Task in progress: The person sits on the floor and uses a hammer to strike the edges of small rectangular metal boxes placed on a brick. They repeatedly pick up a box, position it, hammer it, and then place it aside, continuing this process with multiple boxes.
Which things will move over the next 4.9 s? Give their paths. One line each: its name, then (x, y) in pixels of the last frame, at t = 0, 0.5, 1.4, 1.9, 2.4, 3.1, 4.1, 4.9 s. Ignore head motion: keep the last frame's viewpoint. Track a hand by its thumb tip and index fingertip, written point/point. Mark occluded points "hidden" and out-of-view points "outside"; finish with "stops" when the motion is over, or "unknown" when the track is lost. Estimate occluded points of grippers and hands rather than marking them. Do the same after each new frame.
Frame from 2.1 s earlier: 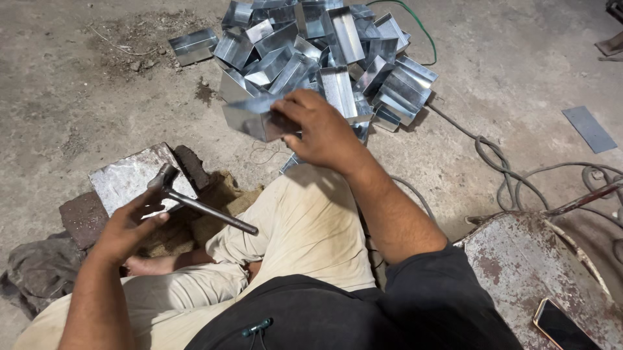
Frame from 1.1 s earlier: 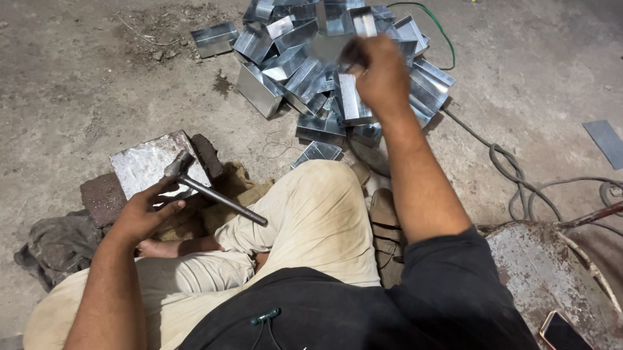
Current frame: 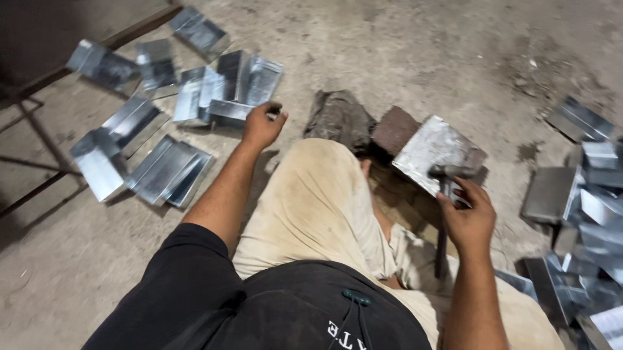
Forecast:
ball-peen hammer: (446, 199) (447, 201) (476, 195) (490, 176) outside (576, 167) (544, 204) (474, 181)
rectangular sheet-metal box: (236, 114) (246, 120) (411, 133) (419, 139) (442, 150) (443, 157) (408, 145) (411, 136)
left hand: (285, 115)/(279, 106) (252, 117)/(257, 102) (417, 133)/(424, 130) (425, 139)/(428, 137) (418, 137)/(427, 119) (434, 141)/(440, 126) (422, 152)/(411, 118) (420, 144)/(419, 110)
right hand: (439, 195)/(456, 178) (444, 201)/(458, 185) (457, 208)/(486, 191) (475, 199)/(499, 172) (595, 205)/outside (535, 189)/(599, 172) (525, 216)/(561, 206) (462, 197)/(480, 181)

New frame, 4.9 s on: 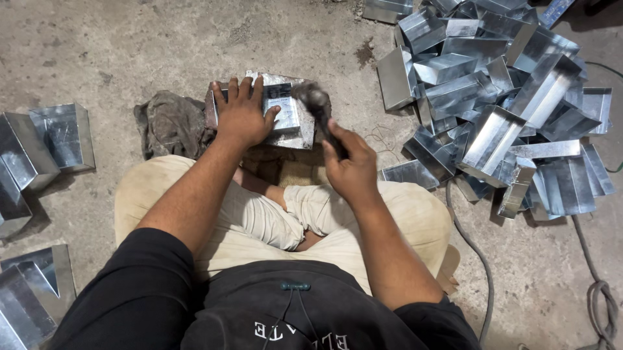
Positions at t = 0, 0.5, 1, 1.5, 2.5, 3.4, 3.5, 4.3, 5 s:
ball-peen hammer: (323, 124) (352, 115) (514, 151) (383, 114) (342, 120) (351, 106) (359, 94) (369, 128) (364, 123)
rectangular sheet-metal box: (257, 108) (267, 115) (259, 133) (278, 104) (280, 92) (256, 113) (254, 113) (254, 111) (277, 99)
left hand: (276, 108)/(257, 76) (272, 148)/(263, 83) (272, 119)/(247, 96) (280, 126)/(246, 56) (286, 128)/(257, 60) (279, 108)/(248, 73) (276, 112)/(247, 76) (278, 128)/(261, 81) (250, 99)/(250, 68)
right hand: (323, 144)/(327, 121) (350, 139)/(359, 114) (418, 143)/(452, 129) (378, 142)/(394, 111) (341, 147)/(349, 123) (348, 131)/(356, 111) (351, 121)/(360, 108) (363, 133)/(372, 123) (353, 139)/(368, 119)

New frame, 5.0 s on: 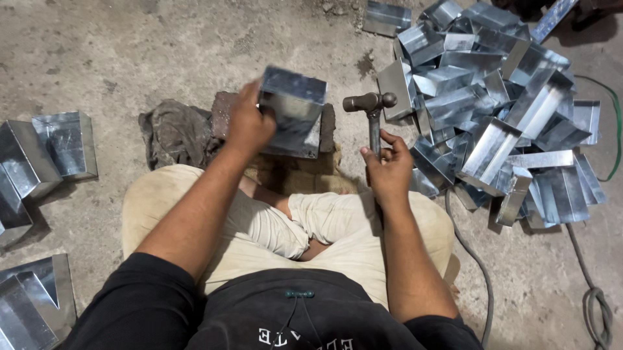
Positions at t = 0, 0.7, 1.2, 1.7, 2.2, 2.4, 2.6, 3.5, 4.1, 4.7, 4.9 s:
ball-peen hammer: (375, 134) (314, 82) (466, 103) (354, 119) (355, 124) (384, 123) (323, 128) (359, 132) (418, 139) (366, 139) (385, 132)
rectangular sheet-metal box: (291, 109) (298, 117) (270, 114) (271, 115) (259, 108) (261, 103) (262, 105) (271, 115) (266, 131) (276, 111) (286, 105)
left hand: (265, 108)/(266, 79) (281, 120)/(277, 95) (280, 113)/(290, 106) (280, 113)/(287, 108) (273, 110)/(265, 80) (273, 111)/(265, 80) (271, 113)/(263, 79) (272, 147)/(264, 92) (266, 127)/(244, 105) (282, 146)/(262, 81) (294, 135)/(269, 79)
right hand: (364, 150)/(378, 131) (322, 107)/(321, 74) (428, 129)/(454, 113) (348, 137)/(358, 119) (350, 140)/(361, 120) (367, 142)/(382, 130) (328, 141)/(332, 121) (354, 146)/(363, 124) (355, 145)/(367, 124) (362, 157)/(372, 132) (379, 152)/(394, 129)

